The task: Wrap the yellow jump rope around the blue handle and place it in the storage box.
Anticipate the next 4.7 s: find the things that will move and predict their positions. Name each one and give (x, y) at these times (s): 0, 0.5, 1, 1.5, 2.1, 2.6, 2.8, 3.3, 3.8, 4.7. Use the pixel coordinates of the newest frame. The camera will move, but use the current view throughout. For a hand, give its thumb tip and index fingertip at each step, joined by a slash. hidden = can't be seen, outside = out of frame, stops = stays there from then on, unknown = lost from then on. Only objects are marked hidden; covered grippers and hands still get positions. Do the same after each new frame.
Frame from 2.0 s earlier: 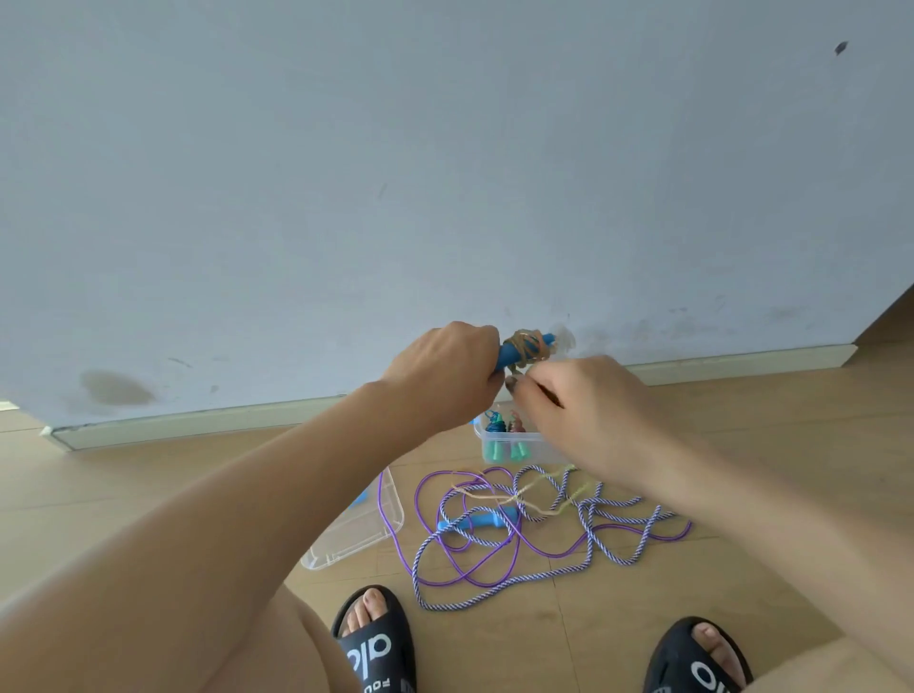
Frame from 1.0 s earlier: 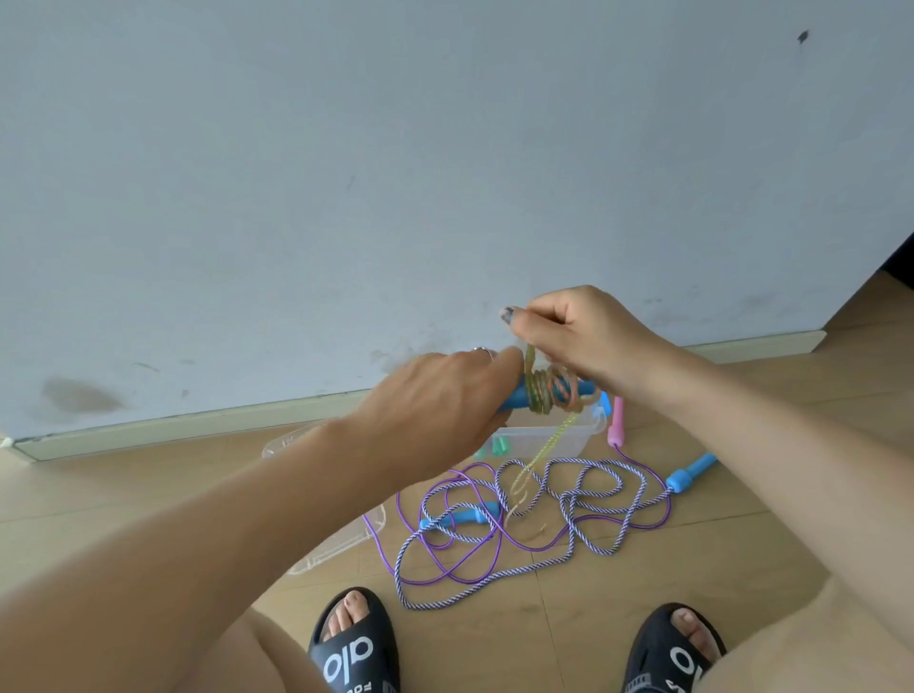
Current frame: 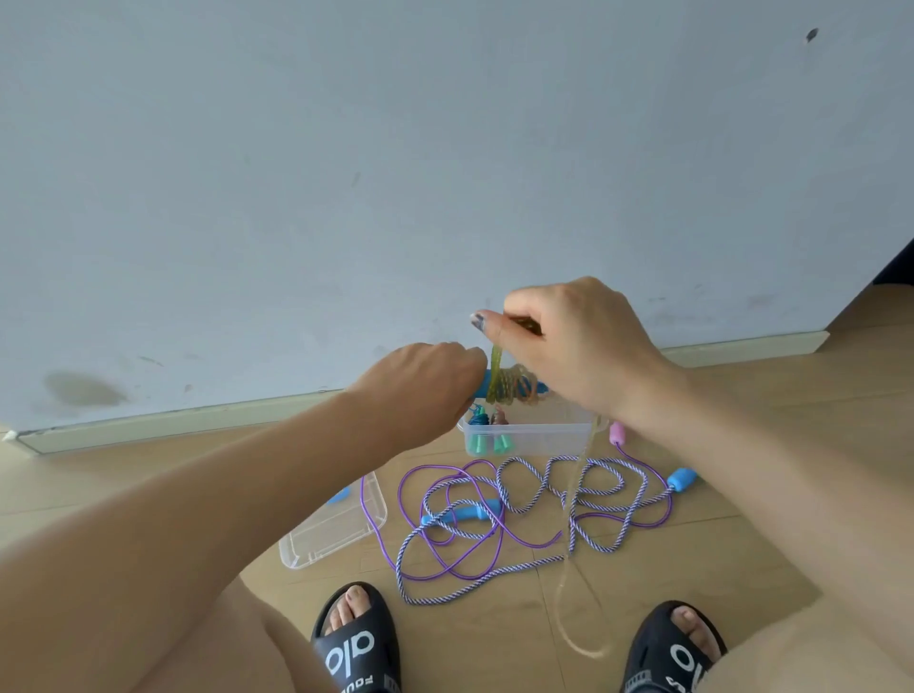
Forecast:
yellow jump rope with blue handles: (507, 383) (518, 348) (467, 339) (511, 370) (485, 327) (475, 368) (508, 381) (446, 313) (507, 406) (474, 355)
left hand: (466, 379)/(461, 376) (484, 354)/(479, 337) (423, 344)/(417, 338) (481, 374)/(477, 335) (461, 344)/(452, 328) (444, 367)/(448, 361) (480, 384)/(489, 364) (428, 344)/(428, 341) (474, 409)/(483, 396) (450, 376)/(454, 370)
right hand: (478, 310)/(555, 335) (496, 334)/(531, 352) (443, 376)/(495, 413) (473, 284)/(534, 328) (484, 347)/(509, 401) (479, 328)/(548, 358) (488, 306)/(564, 326) (508, 333)/(548, 388) (479, 319)/(553, 330) (490, 339)/(546, 349)

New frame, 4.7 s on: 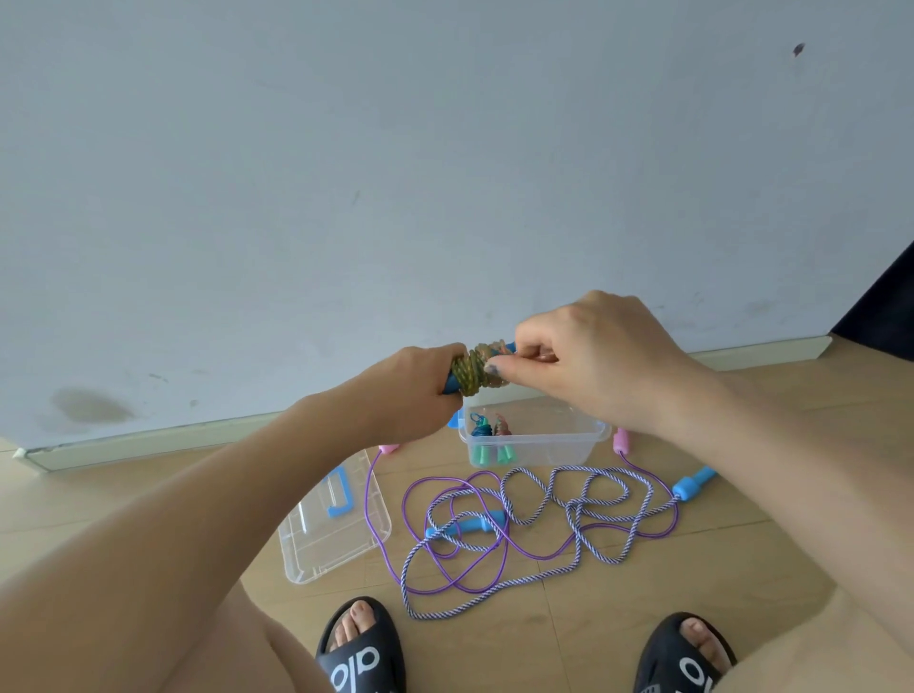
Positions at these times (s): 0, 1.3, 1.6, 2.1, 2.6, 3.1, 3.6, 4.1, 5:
yellow jump rope with blue handles: (474, 369) (511, 360) (499, 348) (480, 342) (488, 355) (499, 362) (500, 360) stops
left hand: (452, 389)/(455, 383) (527, 329)/(525, 343) (503, 305)/(502, 336) (484, 300)/(482, 328) (500, 313)/(498, 338) (509, 328)/(505, 348) (512, 321)/(508, 343) (512, 312)/(507, 337) (505, 313)/(497, 339)
right hand: (490, 353)/(545, 362) (500, 316)/(489, 352) (517, 318)/(541, 350) (527, 318)/(520, 341) (551, 315)/(556, 305) (537, 339)/(535, 316) (534, 337)/(527, 314) (543, 322)/(541, 303) (533, 332)/(532, 317)

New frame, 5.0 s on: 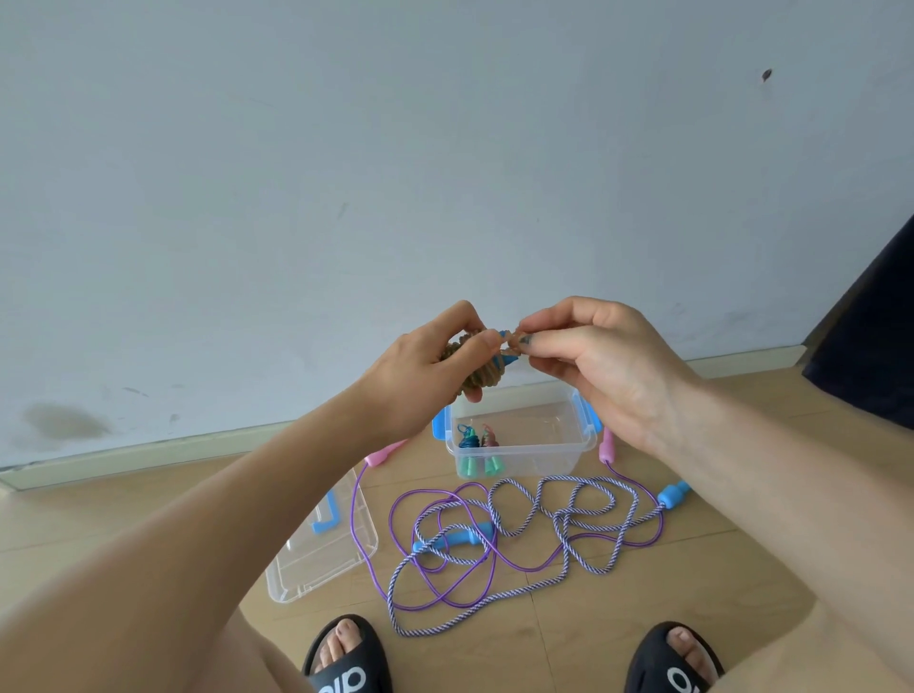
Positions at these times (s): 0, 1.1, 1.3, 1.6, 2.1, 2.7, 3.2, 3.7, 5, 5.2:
left hand: (494, 328)/(486, 354) (490, 331)/(477, 361) (491, 333)/(479, 363) (487, 332)/(474, 363) (482, 329)/(470, 362) (487, 327)/(477, 357) (486, 316)/(476, 346) stops
right hand: (522, 347)/(520, 332) (512, 345)/(513, 345) (510, 355)/(506, 354) (511, 353)/(504, 350) (508, 345)/(500, 349) (501, 340)/(513, 318) (503, 342)/(518, 301) (503, 339)/(504, 316) (503, 331)/(507, 322) (507, 331)/(516, 310)

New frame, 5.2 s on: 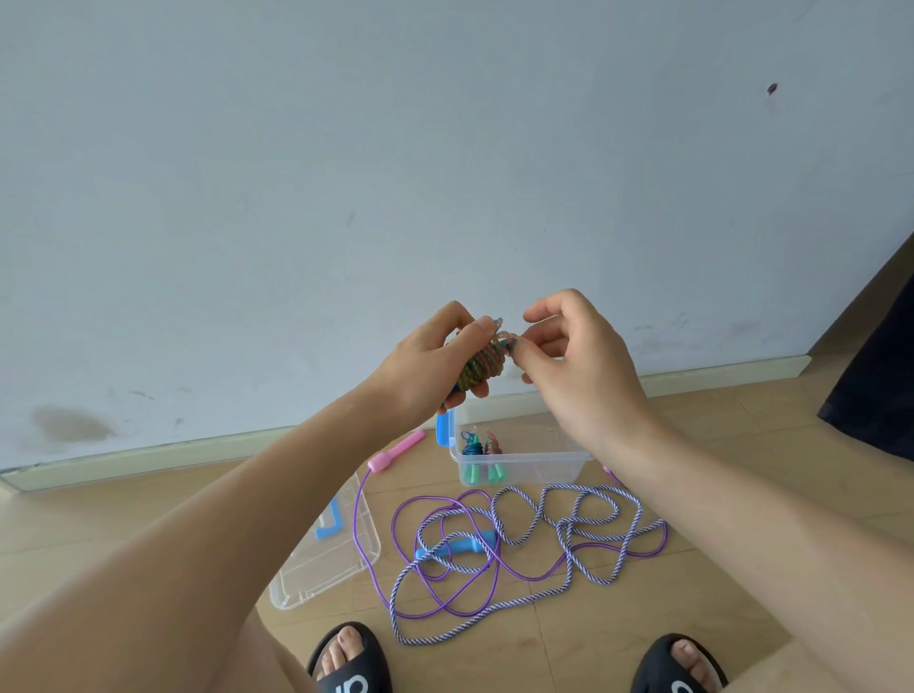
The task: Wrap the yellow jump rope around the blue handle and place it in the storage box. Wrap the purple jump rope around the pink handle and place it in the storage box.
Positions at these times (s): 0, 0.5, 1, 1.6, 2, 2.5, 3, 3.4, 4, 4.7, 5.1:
yellow jump rope with blue handles: (481, 364) (484, 354) (483, 360) (492, 358) (516, 374) (533, 417) (516, 444) stops
purple jump rope with pink handles: (494, 553) (494, 553) (494, 553) (494, 553) (494, 553) (494, 553) (494, 553) (494, 553) (495, 557) (488, 425) (516, 304)
left hand: (492, 319)/(481, 350) (489, 311)/(486, 338) (487, 318)/(485, 347) (498, 321)/(497, 347) (504, 332)/(528, 365) (491, 451)/(478, 452) (502, 456)/(482, 453) (509, 454)/(490, 443) (466, 467)/(467, 462) (481, 437)/(468, 456) (481, 308)/(457, 344)
right hand: (514, 340)/(523, 319) (511, 340)/(504, 333) (507, 327)/(524, 357) (513, 329)/(520, 359) (508, 364)/(500, 364) (527, 426)/(531, 419) (522, 449)/(524, 448) (514, 400)/(519, 398) (498, 569)/(503, 552) (511, 431)/(510, 435) (550, 421)/(533, 387)

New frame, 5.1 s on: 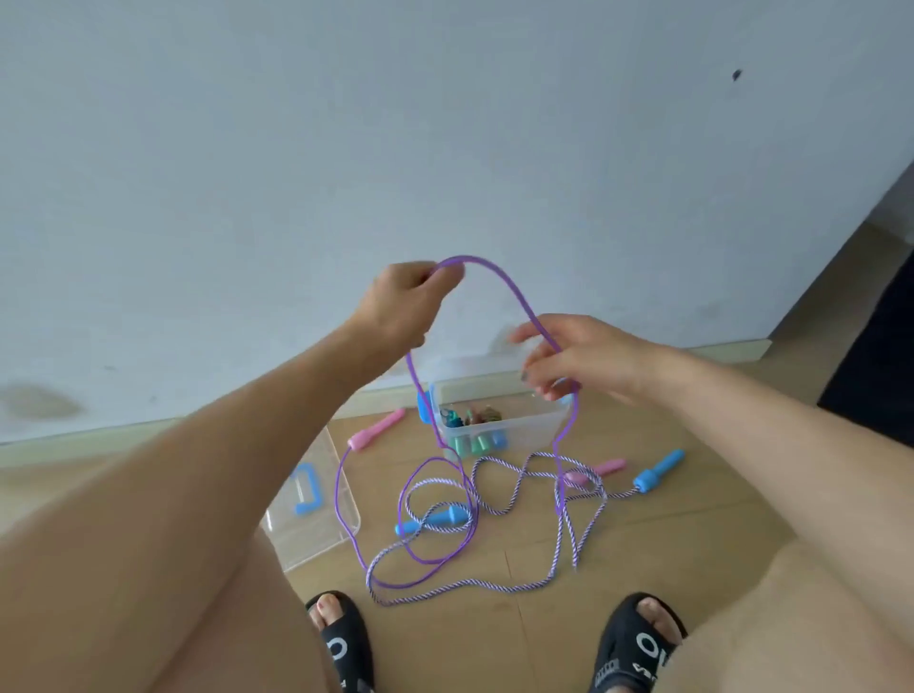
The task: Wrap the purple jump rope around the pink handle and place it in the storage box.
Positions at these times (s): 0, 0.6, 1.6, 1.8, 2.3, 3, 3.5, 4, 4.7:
purple jump rope with pink handles: (493, 269) (509, 292) (502, 300) (469, 247) (428, 400) (472, 287) (480, 302) (476, 294) (457, 305)
left hand: (458, 269)/(435, 304) (487, 263)/(476, 241) (473, 331)/(443, 357) (486, 253)/(452, 279) (473, 292)/(452, 295) (429, 282)/(412, 320) (470, 293)/(455, 317) (444, 282)/(439, 305) (426, 294)/(409, 323)
right hand: (524, 379)/(508, 349) (439, 347)/(442, 342) (661, 234)/(650, 235) (579, 296)/(585, 336) (461, 267)/(486, 306) (612, 273)/(615, 296) (492, 256)/(481, 306) (475, 311)/(456, 334) (706, 285)/(708, 299)

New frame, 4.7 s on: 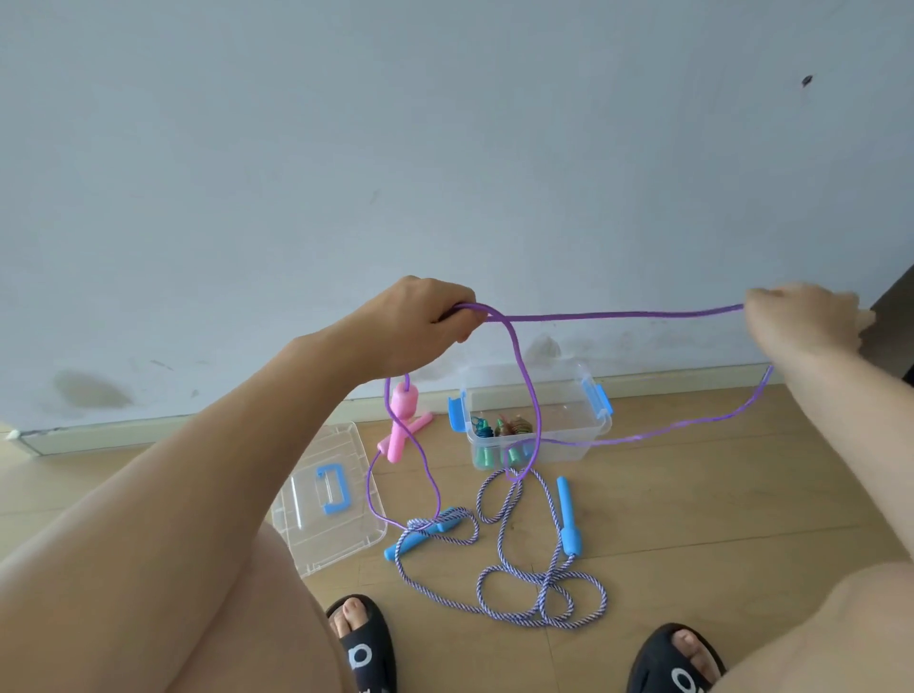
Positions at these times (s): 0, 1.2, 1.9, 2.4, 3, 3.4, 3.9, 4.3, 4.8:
purple jump rope with pink handles: (500, 317) (520, 315) (522, 294) (544, 296) (534, 310) (540, 328) (533, 305) (529, 330) (520, 344)
left hand: (473, 307)/(454, 337) (498, 302)/(477, 326) (492, 285)/(480, 319) (514, 290)/(504, 310) (513, 303)/(496, 331) (515, 312)/(499, 339) (525, 302)/(488, 342) (481, 344)/(451, 358) (546, 350)/(527, 363)
right hand: (769, 306)/(769, 320) (669, 313)/(664, 325) (590, 248)/(620, 275) (573, 281)/(550, 312) (592, 263)/(603, 297) (568, 274)/(534, 308) (539, 269)/(557, 323) (617, 305)/(624, 335) (511, 303)/(539, 347)

